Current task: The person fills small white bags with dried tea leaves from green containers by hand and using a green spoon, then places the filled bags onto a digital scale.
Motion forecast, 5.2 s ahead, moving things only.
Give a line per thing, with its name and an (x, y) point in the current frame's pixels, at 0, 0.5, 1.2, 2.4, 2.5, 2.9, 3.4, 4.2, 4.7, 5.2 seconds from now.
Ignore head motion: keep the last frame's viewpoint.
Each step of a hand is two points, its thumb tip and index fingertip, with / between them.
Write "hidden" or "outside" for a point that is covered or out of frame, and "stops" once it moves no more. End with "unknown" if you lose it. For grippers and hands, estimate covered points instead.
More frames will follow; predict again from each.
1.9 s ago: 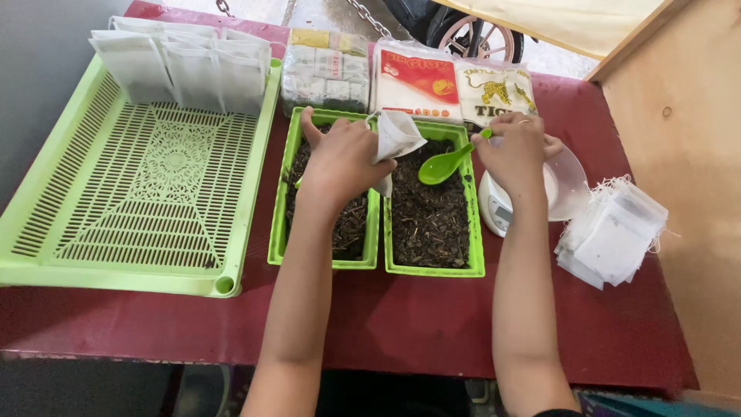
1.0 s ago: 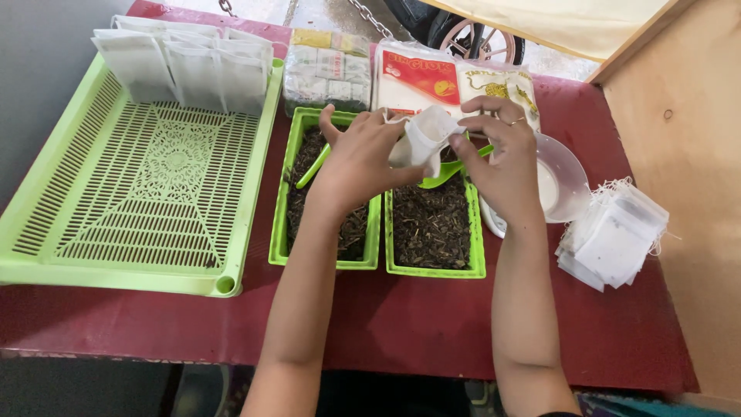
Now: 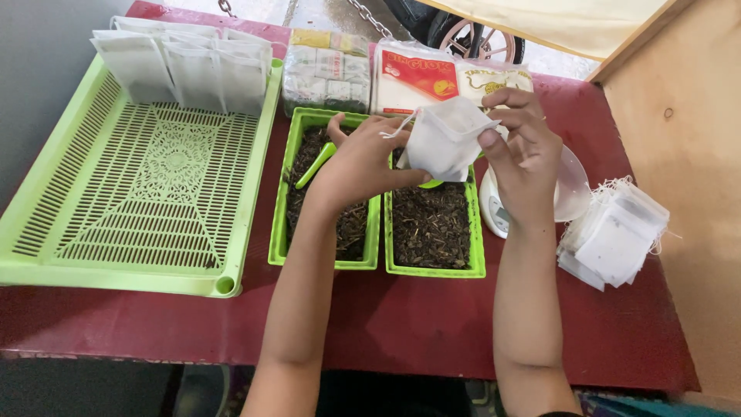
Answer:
small white drawstring tea bag: (446, 139) (449, 111) (430, 118) (457, 131) (456, 133) (439, 133) (424, 134) (411, 133) (453, 119) (560, 133)
left hand: (426, 178)/(420, 150) (427, 166)/(425, 145) (436, 160)/(426, 131) (429, 152)/(427, 147) (432, 146)/(430, 142) (421, 145)/(423, 138) (401, 124)/(401, 135) (389, 128)/(385, 129) (429, 109)/(425, 112) (535, 118)/(534, 121)
right hand: (483, 131)/(485, 120) (449, 142)/(451, 117) (437, 145)/(436, 128) (429, 134)/(460, 120) (434, 124)/(470, 116) (431, 137)/(444, 110) (446, 131)/(457, 159) (439, 129)/(447, 130) (484, 118)/(486, 121) (592, 140)/(590, 141)

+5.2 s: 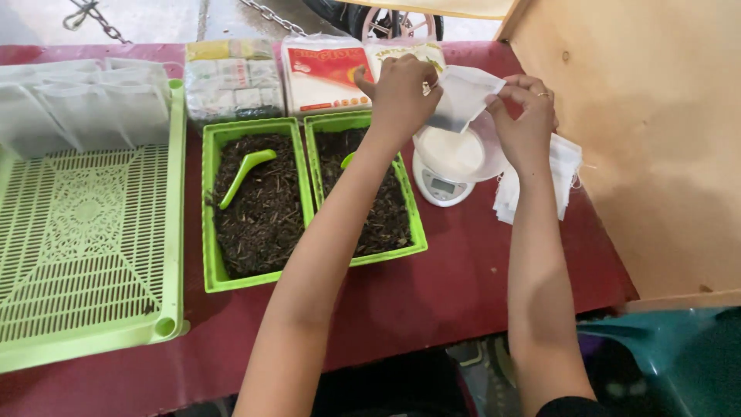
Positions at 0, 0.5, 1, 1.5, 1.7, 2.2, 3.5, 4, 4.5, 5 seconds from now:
small white drawstring tea bag: (462, 98) (469, 110) (461, 107) (461, 107) (461, 107) (460, 109) (316, 66) (166, 102) (90, 122) (89, 121)
left hand: (435, 88)/(435, 91) (437, 99)/(446, 101) (440, 97)/(427, 82) (431, 87)/(419, 68) (436, 88)/(429, 82) (432, 99)/(436, 94) (263, 70)/(269, 72) (68, 113)/(64, 109) outside outside
right hand: (491, 99)/(490, 99) (496, 108)/(495, 112) (495, 112)/(494, 104) (507, 118)/(508, 110) (501, 112)/(501, 106) (485, 104)/(481, 101) (326, 66)/(324, 64) (135, 100)/(137, 98) (41, 121)/(38, 118) (62, 123)/(39, 93)

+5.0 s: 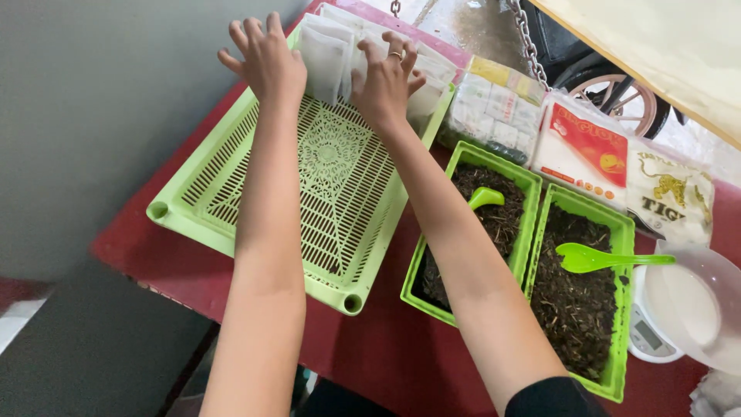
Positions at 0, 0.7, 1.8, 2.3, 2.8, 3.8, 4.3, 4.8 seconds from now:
small white drawstring tea bag: hidden hidden outside outside outside (715, 278) outside outside
left hand: (294, 52)/(276, 23) (417, 77)/(419, 79) outside outside outside outside/(730, 244) outside outside
right hand: (358, 77)/(361, 47) (458, 110)/(455, 109) outside outside outside outside outside outside

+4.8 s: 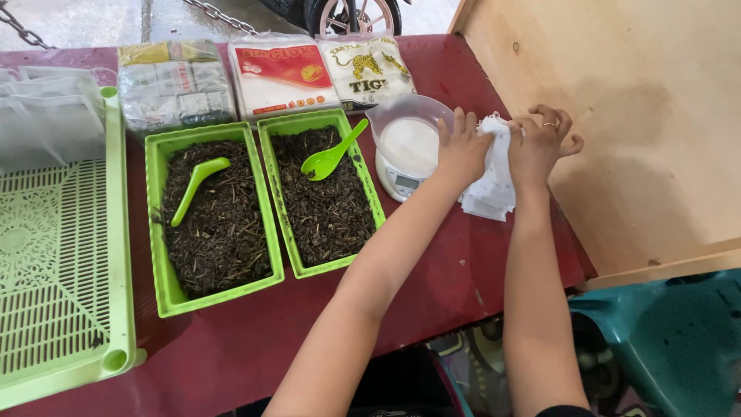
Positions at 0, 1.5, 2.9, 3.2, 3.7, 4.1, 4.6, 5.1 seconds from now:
small white drawstring tea bag: (497, 151) (492, 113) (256, 142) (267, 148) (268, 151) (248, 145) (254, 130) (260, 136)
left hand: (479, 148)/(490, 140) (469, 100)/(471, 95) (235, 123)/(238, 120) (246, 141)/(240, 111) (256, 131)/(250, 133) (222, 118)/(223, 122) (255, 134)/(250, 124) (259, 126)/(260, 137)
right hand: (510, 123)/(514, 128) (514, 103)/(518, 95) (264, 114)/(257, 106) (263, 125)/(268, 121) (260, 122)/(270, 120) (275, 114)/(260, 100) (268, 123)/(275, 116) (272, 129)/(271, 134)

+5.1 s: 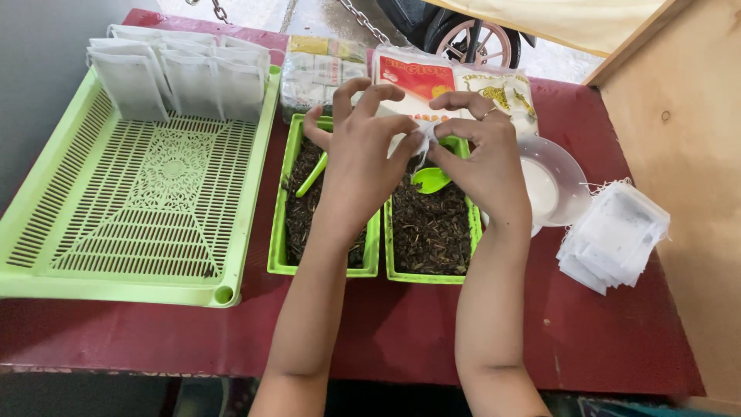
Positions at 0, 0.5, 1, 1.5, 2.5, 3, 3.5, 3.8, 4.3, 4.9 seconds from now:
small white drawstring tea bag: (417, 145) (408, 161) (413, 160) (429, 139) (446, 129) (439, 143) (428, 156) (412, 141) (400, 141) (407, 145)
left hand: (420, 136)/(415, 145) (400, 128)/(386, 142) (400, 124)/(393, 138) (418, 126)/(409, 133) (435, 138)/(417, 145) (429, 169)/(427, 144) (428, 183)/(423, 148) (381, 157)/(380, 138) (366, 161)/(371, 138) (379, 169)/(376, 141)
right hand: (429, 141)/(429, 146) (440, 125)/(441, 130) (441, 132)/(445, 134) (445, 131)/(455, 151) (451, 139)/(466, 95) (470, 136)/(475, 121) (455, 152)/(456, 140) (469, 154)/(478, 102) (483, 154)/(488, 152) (446, 160)/(446, 155)

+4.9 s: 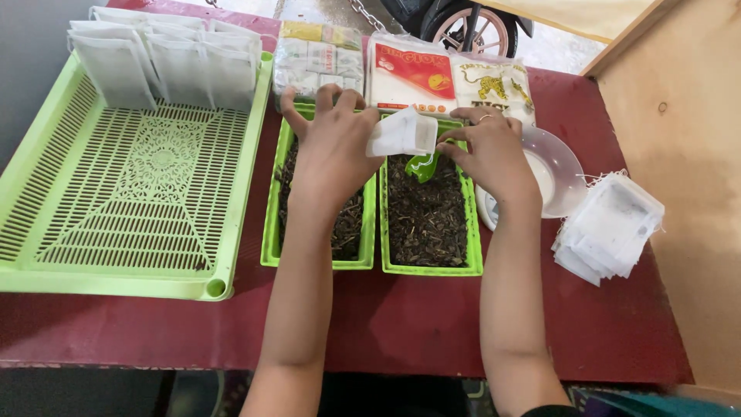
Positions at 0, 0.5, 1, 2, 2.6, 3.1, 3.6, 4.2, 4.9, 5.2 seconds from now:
green plastic spoon: (433, 159) (455, 127) (450, 127) (446, 151) (456, 171) (452, 131) (448, 144) (443, 143) (449, 148) (461, 147)
left hand: (374, 159)/(371, 130) (379, 161)/(374, 132) (383, 166)/(378, 138) (382, 168)/(375, 142) (387, 170)/(376, 146) (387, 174)/(376, 148) (382, 172)/(372, 147) (386, 172)/(374, 146) (385, 174)/(371, 150) (379, 172)/(365, 153)
right hand: (443, 150)/(442, 145) (462, 129)/(464, 122) (460, 137)/(457, 128) (452, 152)/(453, 148) (474, 169)/(474, 163) (468, 133)/(468, 129) (462, 137)/(462, 134) (454, 140)/(454, 138) (458, 144)/(461, 141) (480, 134)/(483, 135)

